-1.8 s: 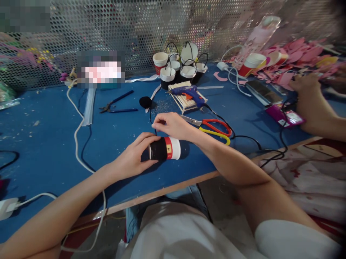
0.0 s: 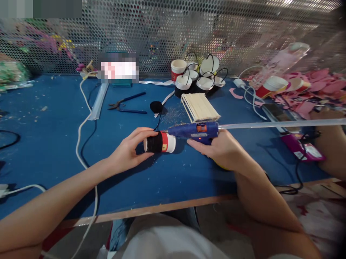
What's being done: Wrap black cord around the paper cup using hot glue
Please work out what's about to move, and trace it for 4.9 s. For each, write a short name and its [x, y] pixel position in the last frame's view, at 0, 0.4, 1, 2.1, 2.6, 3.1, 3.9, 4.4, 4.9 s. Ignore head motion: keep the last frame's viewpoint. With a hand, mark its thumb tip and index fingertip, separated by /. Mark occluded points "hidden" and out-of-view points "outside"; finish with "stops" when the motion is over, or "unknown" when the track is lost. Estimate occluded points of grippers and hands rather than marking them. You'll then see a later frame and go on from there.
blue hot glue gun: [198, 132] [198, 134] [199, 135] [199, 139] [199, 141] [201, 135] [200, 139] [199, 142] [201, 136]
right hand: [191, 140]/[195, 143] [192, 143]/[190, 144] [197, 146]/[189, 145] unknown

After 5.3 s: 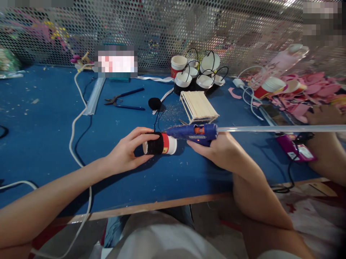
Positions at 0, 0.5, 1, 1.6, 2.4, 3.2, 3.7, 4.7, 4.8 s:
red and white paper cup wrapped in black cord: [161, 145] [160, 144] [161, 146] [163, 148] [166, 157] [164, 157] [166, 154] [166, 160] [164, 153]
blue hot glue gun: [196, 132] [208, 101] [202, 98] [209, 106] stops
ball of black cord: [155, 104] [155, 104] [155, 104] [155, 104] [155, 104] [155, 104] [153, 107] [147, 110] [147, 110]
left hand: [151, 154]/[159, 138] [151, 153]/[159, 138] [152, 155]/[160, 141] [154, 158]/[161, 139] [157, 168]/[163, 145] [158, 159]/[159, 144] [157, 166]/[162, 143] [156, 169]/[165, 146] [154, 164]/[163, 141]
right hand: [192, 140]/[189, 141] [202, 109]/[204, 111] [189, 103]/[193, 111] [164, 126]/[164, 130] [168, 123]/[171, 130] [161, 132]/[168, 140] [163, 133]/[171, 140] [172, 115]/[174, 123] [195, 100]/[193, 107]

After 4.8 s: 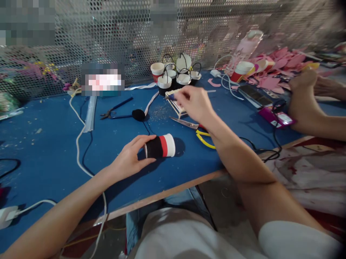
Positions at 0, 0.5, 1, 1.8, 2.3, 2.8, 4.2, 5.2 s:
red and white paper cup wrapped in black cord: [160, 147] [157, 143] [152, 136] [152, 136] [151, 135] [150, 135] [148, 135] [156, 140]
blue hot glue gun: [183, 96] [184, 92] [174, 110] [174, 116] [176, 118] [174, 119] [177, 123] [175, 119]
left hand: [154, 158]/[157, 137] [153, 154]/[154, 135] [146, 146]/[149, 131] [148, 146]/[148, 129] [148, 145]/[147, 128] [149, 145]/[146, 128] [147, 141]/[142, 129] [151, 150]/[152, 136]
right hand: [175, 97]/[175, 102] [190, 103]/[191, 94] [174, 122]/[175, 123] [173, 129]/[182, 131] [176, 130]/[179, 133] [176, 130]/[177, 132] [178, 135]/[183, 135] [176, 129]/[178, 131]

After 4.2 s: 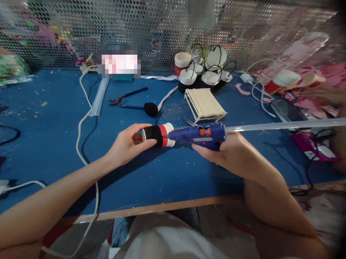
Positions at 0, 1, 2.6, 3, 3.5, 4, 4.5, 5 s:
red and white paper cup wrapped in black cord: [158, 136] [166, 144] [161, 138] [163, 140] [165, 144] [169, 152] [171, 159] [169, 155]
blue hot glue gun: [202, 134] [200, 128] hidden [201, 122] [210, 92] [216, 102] stops
left hand: [155, 142]/[152, 126] [158, 154]/[163, 138] [157, 148]/[155, 129] [158, 153]/[160, 131] [160, 154]/[161, 133] [162, 164]/[166, 141] [162, 170]/[168, 144] [163, 162]/[162, 143]
right hand: [196, 146]/[201, 147] [194, 138]/[195, 139] unknown

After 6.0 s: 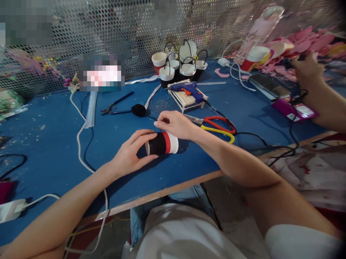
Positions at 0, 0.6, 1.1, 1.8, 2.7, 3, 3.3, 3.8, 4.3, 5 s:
red and white paper cup wrapped in black cord: [162, 144] [161, 143] [161, 140] [159, 141] [162, 146] [166, 152] [164, 149] [159, 141] [154, 134] [150, 129]
blue hot glue gun: [188, 89] [188, 89] [188, 89] [188, 89] [188, 89] [188, 89] [188, 89] [188, 88] [180, 88] [182, 116]
left hand: [156, 155]/[158, 136] [155, 146]/[154, 135] [155, 154]/[154, 132] [155, 152]/[155, 132] [155, 156]/[159, 140] [157, 161]/[163, 139] [157, 160]/[161, 138] [152, 152]/[156, 133] [150, 146]/[150, 128] [143, 138]/[147, 127]
right hand: [154, 123]/[160, 126] [154, 124]/[159, 127] [156, 120]/[160, 125] [154, 123]/[158, 126] [154, 124]/[157, 127] [151, 130]/[153, 133] [164, 105]/[162, 111] [191, 95]/[193, 93] [179, 103]/[182, 103] [178, 127]/[175, 127]

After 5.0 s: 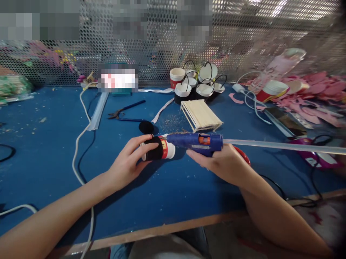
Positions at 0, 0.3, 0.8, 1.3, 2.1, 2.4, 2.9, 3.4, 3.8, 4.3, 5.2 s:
red and white paper cup wrapped in black cord: [158, 148] [158, 148] [159, 149] [156, 146] [156, 146] [155, 145] [158, 149] [162, 155] [158, 149] [154, 145] [157, 148]
blue hot glue gun: [198, 142] [197, 142] [197, 143] [199, 147] [199, 148] [199, 150] [201, 145] [196, 143] [198, 143] [199, 146] [202, 105]
left hand: [149, 156]/[157, 146] [149, 157]/[157, 146] [150, 157]/[157, 146] [153, 158]/[152, 138] [154, 159]/[152, 137] [154, 157]/[150, 137] [154, 162]/[155, 142] [155, 164]/[161, 150] [153, 160]/[156, 142] [153, 156]/[148, 137] [155, 160]/[150, 139]
right hand: [192, 153]/[188, 152] [192, 153]/[187, 152] [192, 154]/[186, 154] [194, 155]/[188, 156] [194, 156]/[191, 157] [194, 160]/[190, 160] [201, 156]/[189, 156] [195, 154]/[189, 153] [192, 153]/[198, 160] [191, 157]/[191, 157] [203, 106]/[211, 117]

